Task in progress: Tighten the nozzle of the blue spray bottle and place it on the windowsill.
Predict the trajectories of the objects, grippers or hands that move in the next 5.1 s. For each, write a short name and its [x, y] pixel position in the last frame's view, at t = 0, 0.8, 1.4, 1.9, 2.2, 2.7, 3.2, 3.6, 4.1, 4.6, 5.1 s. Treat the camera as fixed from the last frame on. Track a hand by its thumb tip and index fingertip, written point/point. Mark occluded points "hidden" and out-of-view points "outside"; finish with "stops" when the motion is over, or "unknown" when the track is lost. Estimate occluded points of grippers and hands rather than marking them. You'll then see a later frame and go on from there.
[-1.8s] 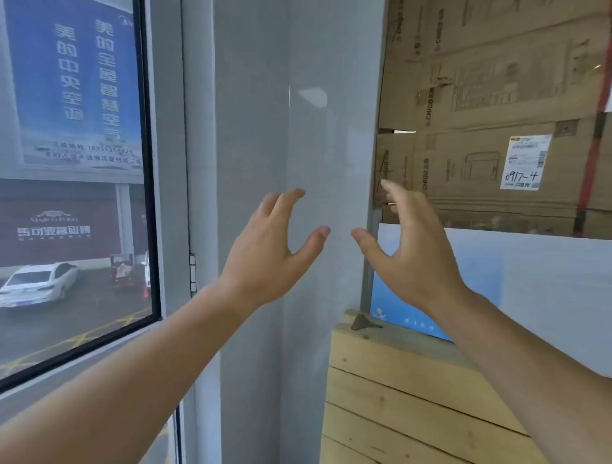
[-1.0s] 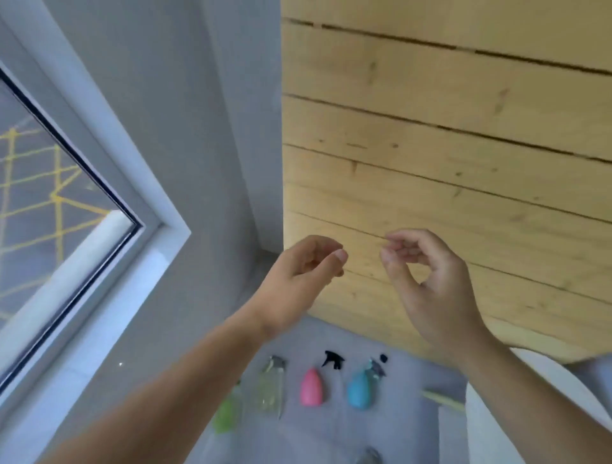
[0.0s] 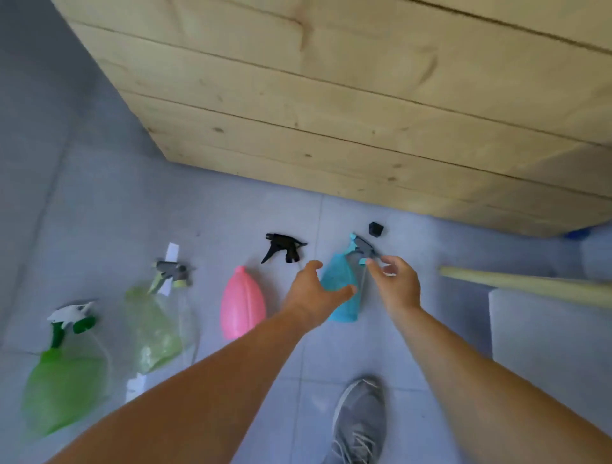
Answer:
blue spray bottle body: [340, 283] [354, 303] [302, 352] hidden hidden hidden hidden hidden hidden hidden hidden
blue and grey spray nozzle: [362, 248] [363, 256] [348, 207] hidden hidden hidden hidden hidden hidden hidden hidden
left hand: [353, 285]/[322, 261] [368, 290]/[342, 268] [328, 294]/[302, 257] unknown
right hand: [366, 259]/[376, 261] [356, 259]/[369, 266] [336, 194]/[340, 190] unknown

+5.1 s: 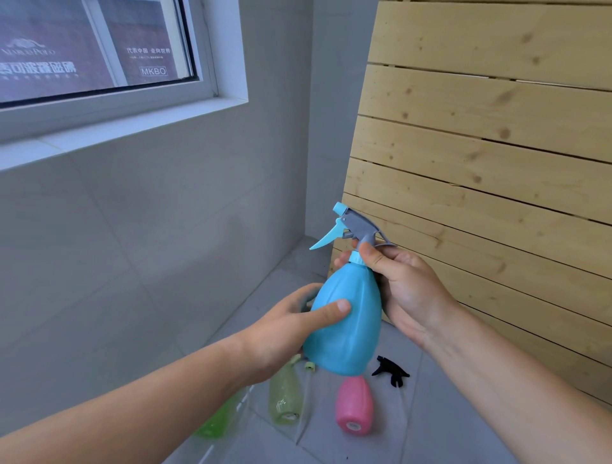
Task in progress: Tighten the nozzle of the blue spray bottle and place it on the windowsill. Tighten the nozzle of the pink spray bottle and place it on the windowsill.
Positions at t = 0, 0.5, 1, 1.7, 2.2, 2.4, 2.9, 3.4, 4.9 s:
blue spray bottle body: [344, 320] [310, 281] [207, 138] [172, 76] stops
blue and grey spray nozzle: [356, 225] [309, 184] [172, 23] outside stops
pink spray bottle body: [354, 406] [354, 406] [354, 406] [354, 406] [354, 406] [354, 406] [354, 406] [354, 406] [361, 378]
black spray nozzle: [391, 369] [391, 369] [391, 369] [391, 369] [391, 369] [391, 369] [391, 369] [391, 369] [383, 333]
left hand: [350, 307]/[346, 299] [316, 269]/[307, 253] [189, 134]/[188, 116] [167, 70]/[154, 61] [166, 66]/[143, 58] [161, 65]/[125, 55] [196, 98]/[178, 96] [357, 291]/[346, 288] [374, 368]/[356, 358]
right hand: [359, 245]/[346, 250] [335, 233]/[319, 230] [219, 120]/[216, 95] [176, 56]/[180, 47] [181, 69]/[191, 49] [186, 77]/[199, 59] [233, 129]/[238, 116] [385, 287]/[387, 286] [383, 341]/[384, 339]

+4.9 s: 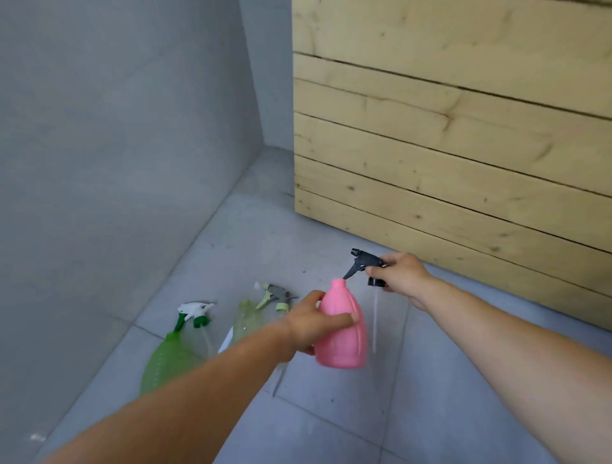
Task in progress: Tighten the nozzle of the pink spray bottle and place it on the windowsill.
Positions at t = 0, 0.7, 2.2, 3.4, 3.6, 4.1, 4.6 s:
pink spray bottle body: [339, 328] [175, 457] [230, 423] [291, 394] [271, 407] [277, 406] [262, 402]
black spray nozzle: [368, 262] hidden hidden hidden hidden [234, 134] hidden
left hand: [356, 315]/[333, 299] [253, 378]/[254, 287] [326, 374]/[293, 266] [284, 371]/[322, 309] [325, 385]/[323, 308] [328, 370]/[318, 281] [295, 333]/[311, 269]
right hand: [368, 272]/[369, 270] outside [283, 185]/[278, 162] [284, 183]/[282, 158] [287, 194]/[290, 176] [291, 191]/[288, 186] [288, 168]/[285, 162]

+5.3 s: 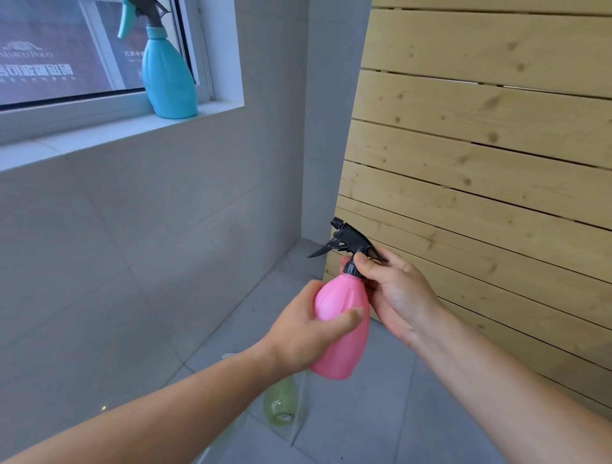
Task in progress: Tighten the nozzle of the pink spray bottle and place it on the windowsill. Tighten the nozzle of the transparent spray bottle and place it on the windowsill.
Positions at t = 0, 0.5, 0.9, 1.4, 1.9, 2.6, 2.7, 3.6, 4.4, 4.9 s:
pink spray bottle body: [340, 325] [283, 268] [149, 130] [80, 93] [91, 88] stops
black spray nozzle: [351, 240] [273, 181] [130, 27] [45, 1] [58, 2] [63, 15] stops
transparent spray bottle body: [280, 402] [280, 402] [280, 402] [280, 402] [280, 402] [280, 402] [280, 402] [280, 402] [277, 386] [289, 351]
pale green and grey spray nozzle: hidden [301, 354] [301, 354] [301, 354] [301, 354] [301, 354] [301, 354] [301, 354] [301, 353] [323, 308]
left hand: [361, 310]/[344, 296] [280, 236]/[279, 234] [134, 112]/[123, 102] [68, 75]/[59, 73] [78, 70]/[61, 71] [70, 66]/[30, 64] [65, 68]/[27, 67] [287, 347]/[267, 354] [289, 375]/[270, 381] [302, 349]/[283, 340]
right hand: [353, 258]/[348, 252] [300, 259]/[294, 235] [151, 128]/[161, 91] [83, 82]/[89, 57] [96, 86]/[107, 57] [105, 89]/[133, 60] [121, 98]/[141, 71] [309, 350]/[317, 350] [296, 358]/[304, 357] [322, 311]/[323, 316]

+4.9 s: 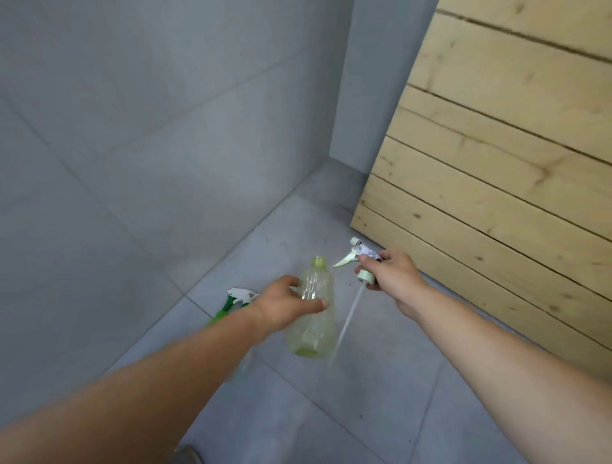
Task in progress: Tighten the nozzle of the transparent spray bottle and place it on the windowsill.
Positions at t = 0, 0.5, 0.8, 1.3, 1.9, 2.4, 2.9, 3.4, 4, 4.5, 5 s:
transparent spray bottle body: [314, 310] [301, 327] [312, 361] [380, 404] [366, 435] [390, 441] [395, 405] [383, 397] [388, 386] [396, 389] [398, 381]
pale green and grey spray nozzle: [362, 254] outside outside [519, 176] [490, 196] [520, 175] [516, 169] [495, 183] [505, 168] [497, 177] [508, 157]
left hand: [331, 307]/[304, 288] [327, 327]/[312, 259] [345, 370]/[329, 275] [405, 397]/[397, 306] [404, 371]/[406, 320] [412, 358]/[426, 332] [455, 358]/[429, 290] [439, 362]/[418, 296] [445, 352]/[414, 274] [455, 365]/[416, 280] [460, 351]/[419, 267]
right hand: [360, 258]/[360, 264] outside outside [511, 200]/[497, 190] [475, 268]/[435, 211] [491, 256]/[455, 207] [470, 223]/[462, 202] [447, 224]/[441, 220] [452, 215]/[453, 203] [443, 217]/[446, 208] [460, 201]/[460, 197]

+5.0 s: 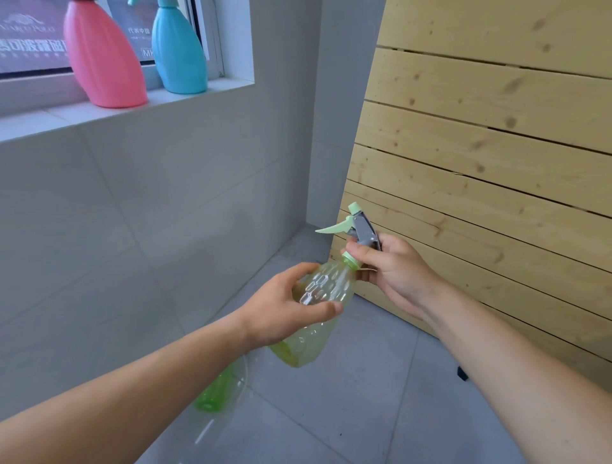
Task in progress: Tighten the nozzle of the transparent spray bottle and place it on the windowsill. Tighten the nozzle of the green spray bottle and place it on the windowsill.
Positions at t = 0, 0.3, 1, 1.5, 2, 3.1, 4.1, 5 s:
transparent spray bottle body: [314, 313] [316, 316] [311, 302] [264, 234] [39, 71] outside hidden hidden
pale green and grey spray nozzle: [361, 227] [356, 222] [351, 216] [280, 125] outside outside hidden hidden
left hand: [343, 305]/[334, 278] [342, 301]/[341, 286] [340, 297]/[324, 268] [271, 247]/[261, 212] [22, 79]/outside outside [202, 322]/[189, 330] [231, 365]/[220, 372]
right hand: [345, 246]/[347, 244] [354, 245]/[338, 239] [343, 243]/[339, 236] [304, 212]/[304, 200] [47, 75]/[55, 45] [2, 57]/[20, 23] [230, 303]/[238, 300] [233, 345]/[240, 342]

